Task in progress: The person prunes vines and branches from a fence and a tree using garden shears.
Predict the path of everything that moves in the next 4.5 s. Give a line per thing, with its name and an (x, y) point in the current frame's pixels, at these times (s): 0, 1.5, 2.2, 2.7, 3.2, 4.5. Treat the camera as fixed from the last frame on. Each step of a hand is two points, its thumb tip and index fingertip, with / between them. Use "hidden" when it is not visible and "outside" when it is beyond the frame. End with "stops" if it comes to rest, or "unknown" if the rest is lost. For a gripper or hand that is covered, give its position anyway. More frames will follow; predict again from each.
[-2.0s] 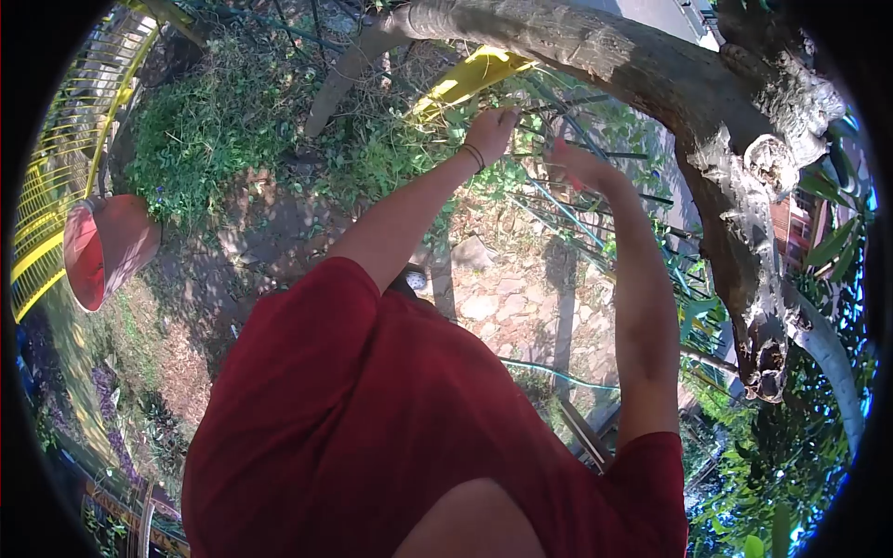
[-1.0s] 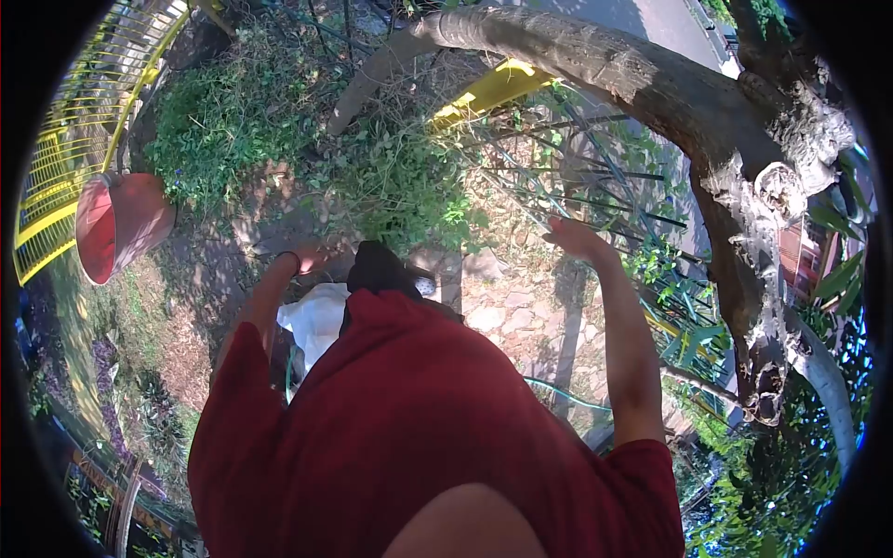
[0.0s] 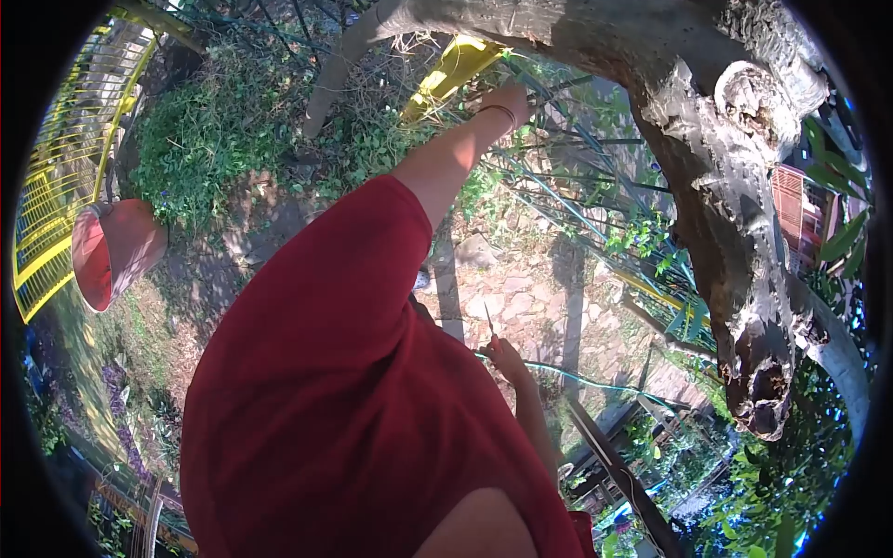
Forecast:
red-handled garden shears: (493, 332) (494, 331) (529, 271) (542, 136) (546, 155) (537, 218)
thin vine strand: hidden (538, 115) (497, 136) (496, 136) (494, 134) (340, 242)
left hand: (539, 108)/(518, 86) (528, 93)/(532, 99) (487, 140)/(484, 148) (484, 137)/(486, 148) (486, 136)/(488, 146) (323, 268)/(321, 268)
right hand: (481, 351)/(490, 351) (483, 349)/(496, 346) (518, 284)/(522, 288) (522, 137)/(528, 154) (529, 144)/(535, 162) (526, 227)/(531, 240)

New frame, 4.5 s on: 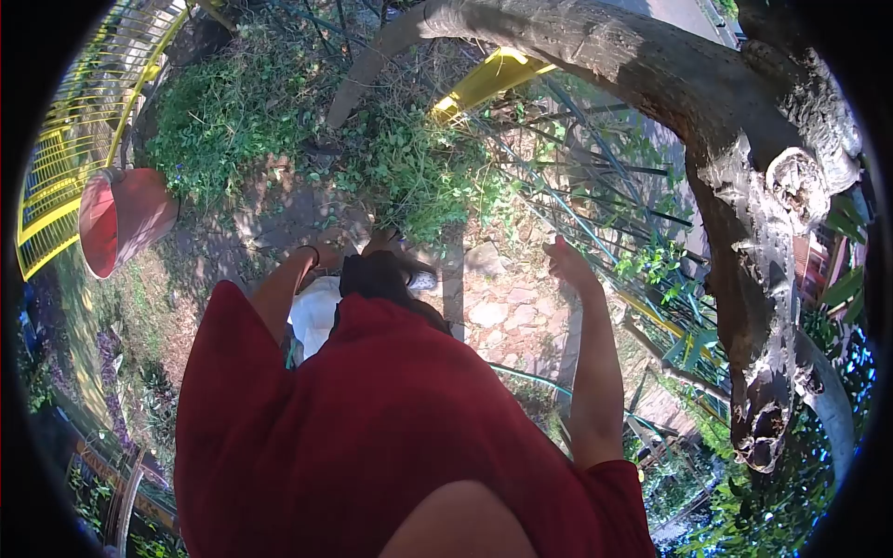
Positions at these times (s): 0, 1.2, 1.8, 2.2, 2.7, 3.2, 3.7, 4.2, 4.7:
red-handled garden shears: (557, 237) (537, 282) (536, 296) (524, 360) (504, 371) (489, 372) (476, 372) (446, 387) (453, 400)
leafy vine sprig: hidden hidden hidden hidden (741, 177) (627, 287) (520, 363) hidden hidden
left hand: (336, 261)/(333, 261) (557, 124)/(561, 120) (630, 161)/(645, 149) (518, 76)/(517, 66) (734, 169)/(733, 182) unknown
right hand: (546, 245)/(548, 257) (527, 292)/(529, 303) (526, 309)/(531, 316) (515, 369)/(512, 374) (493, 379)/(490, 377) unknown

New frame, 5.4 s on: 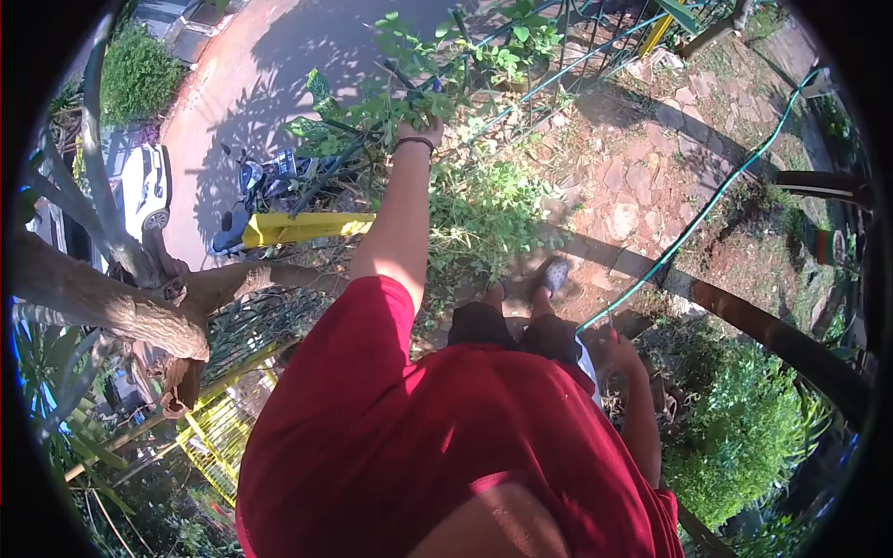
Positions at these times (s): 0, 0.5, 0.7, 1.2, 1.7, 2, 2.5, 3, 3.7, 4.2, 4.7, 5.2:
red-handled garden shears: (613, 332) (608, 332) (613, 330) (606, 323) (567, 254) (557, 262) (406, 169) (398, 152) (559, 300) (559, 260) (565, 279) (565, 253)
long leafy vine bunch: (421, 109) (411, 120) (400, 114) (422, 234) (411, 376) (441, 379) (453, 386) (453, 389) (387, 323) hidden hidden hidden
leafy vine cutting: hidden hidden hidden hidden hidden hidden hidden hidden hidden (403, 170) (449, 303) hidden
left hand: (406, 118)/(417, 113) (393, 126)/(408, 127) (391, 123)/(399, 122) (434, 246)/(440, 249) (426, 397)/(428, 401) (449, 399)/(448, 404) (456, 398)/(455, 407) (464, 410)/(460, 417) (386, 336)/(381, 327) (395, 146)/(388, 157) (441, 321)/(433, 328) (414, 331)/(412, 335)
right hand: (603, 341)/(609, 345) (599, 344)/(609, 344) (605, 337)/(611, 342) (600, 334)/(609, 334) (567, 274)/(579, 260) (554, 270)/(565, 269) (403, 183)/(431, 184) (400, 171)/(422, 168) (554, 309)/(571, 307) (558, 276)/(572, 272) (562, 292)/(577, 289) (565, 268)/(576, 262)

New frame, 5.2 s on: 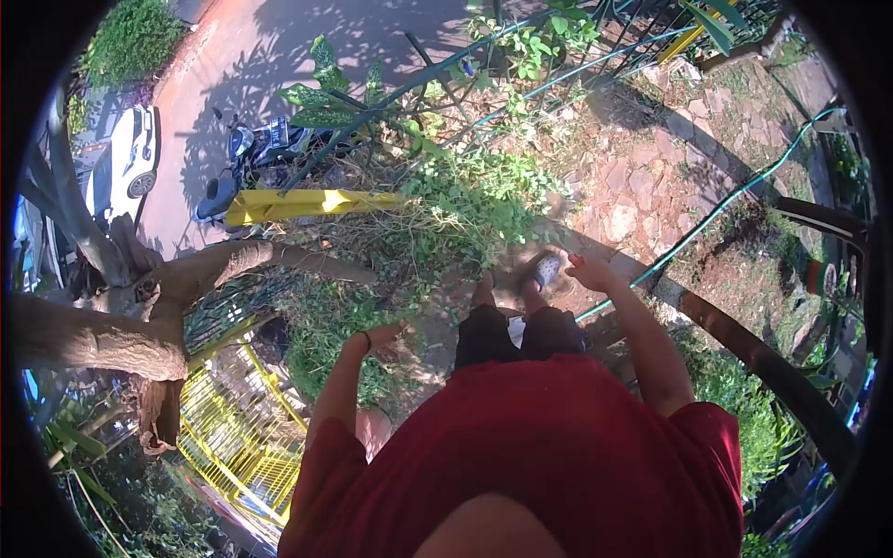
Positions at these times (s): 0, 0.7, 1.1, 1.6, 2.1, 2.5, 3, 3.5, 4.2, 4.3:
red-handled garden shears: (569, 257) (597, 305) (603, 327) (613, 308) (609, 310) (612, 292) (607, 290) (609, 308) (617, 305) (616, 304)
vine sprig with blue flower: (466, 66) (466, 66) (479, 26) (479, 12) outside (449, 277) hidden hidden hidden hidden
small leafy vine stem: hidden hidden hidden hidden hidden hidden hidden (535, 63) (559, 211) (548, 244)
left hand: (405, 324)/(401, 327) (513, 34)/(467, 1) (503, 16)/(475, 14) (488, 9)/(482, 7) outside (459, 295)/(465, 292) (424, 280)/(410, 268) (532, 45)/(523, 65) (542, 218)/(547, 217) (535, 253)/(537, 250)
right hand: (568, 273)/(578, 267) (594, 318)/(601, 320) (596, 339)/(601, 336) (603, 323)/(612, 320) (604, 320)/(607, 322) (607, 306)/(614, 307) (605, 305)/(612, 303) (605, 318)/(613, 318) (612, 312)/(620, 312) (612, 312)/(620, 311)

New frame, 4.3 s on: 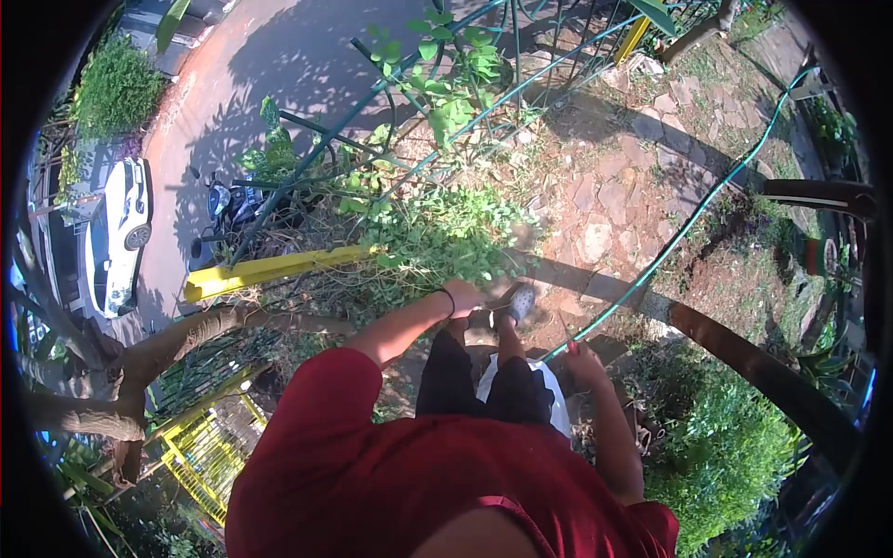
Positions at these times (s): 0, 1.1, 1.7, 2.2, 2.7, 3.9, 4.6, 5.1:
red-handled garden shears: (571, 345) (558, 352) (560, 340) (559, 342) (542, 328) (466, 312) (342, 294) (308, 284)
small leafy vine stem: (488, 290) (497, 226) (453, 359) hidden hidden hidden hidden hidden
tangle of dry vine stems: hidden hidden hidden hidden (336, 292) (377, 338) (383, 356) (368, 389)
left hand: (474, 301)/(477, 297) (481, 204)/(483, 210) (459, 345)/(456, 358) (380, 328)/(360, 315) (434, 381)/(431, 370) (398, 355)/(400, 359) (388, 364)/(394, 369) (367, 396)/(372, 401)
right hand: (565, 354)/(577, 351) (551, 366)/(567, 361) (552, 354)/(569, 348) (553, 360)/(564, 351) (541, 344)/(551, 337) (461, 322)/(473, 317) (335, 302)/(349, 295) (313, 294)/(321, 288)

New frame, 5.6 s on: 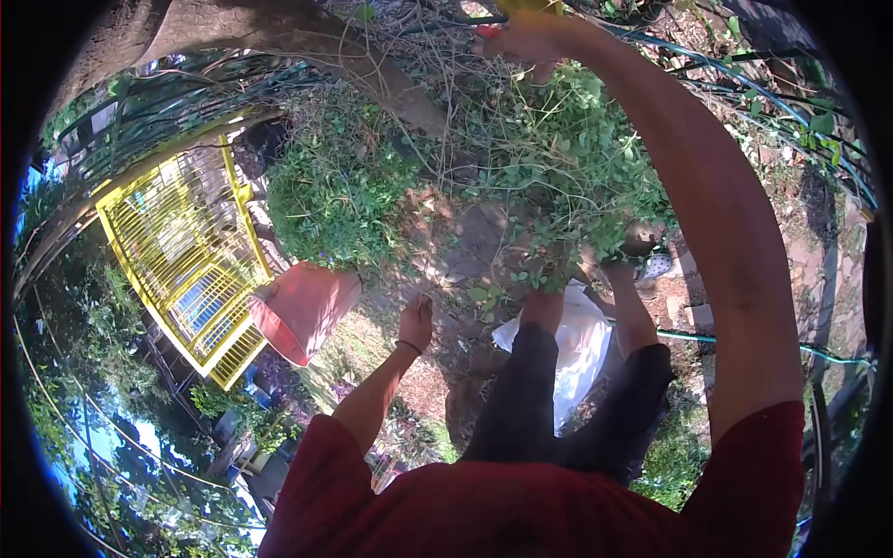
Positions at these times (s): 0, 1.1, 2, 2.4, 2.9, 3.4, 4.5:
red-handled garden shears: (484, 31) (535, 74) (503, 35) (463, 26) (559, 106) (479, 48) (574, 128)
tangle of dry vine stems: (426, 272) (447, 105) (439, 49) (436, 50) (476, 114) (461, 121) (503, 206)
left hand: (425, 300)/(428, 303) (409, 99)/(444, 90) (441, 46)/(430, 40) (435, 36)/(436, 39) (477, 112)/(485, 123) (461, 117)/(470, 127) (508, 208)/(511, 225)
right hand: (476, 53)/(506, 48) (537, 82)/(550, 77) (497, 60)/(519, 51) (481, 40)/(496, 43) (551, 120)/(581, 128) (490, 70)/(513, 76) (570, 138)/(579, 151)

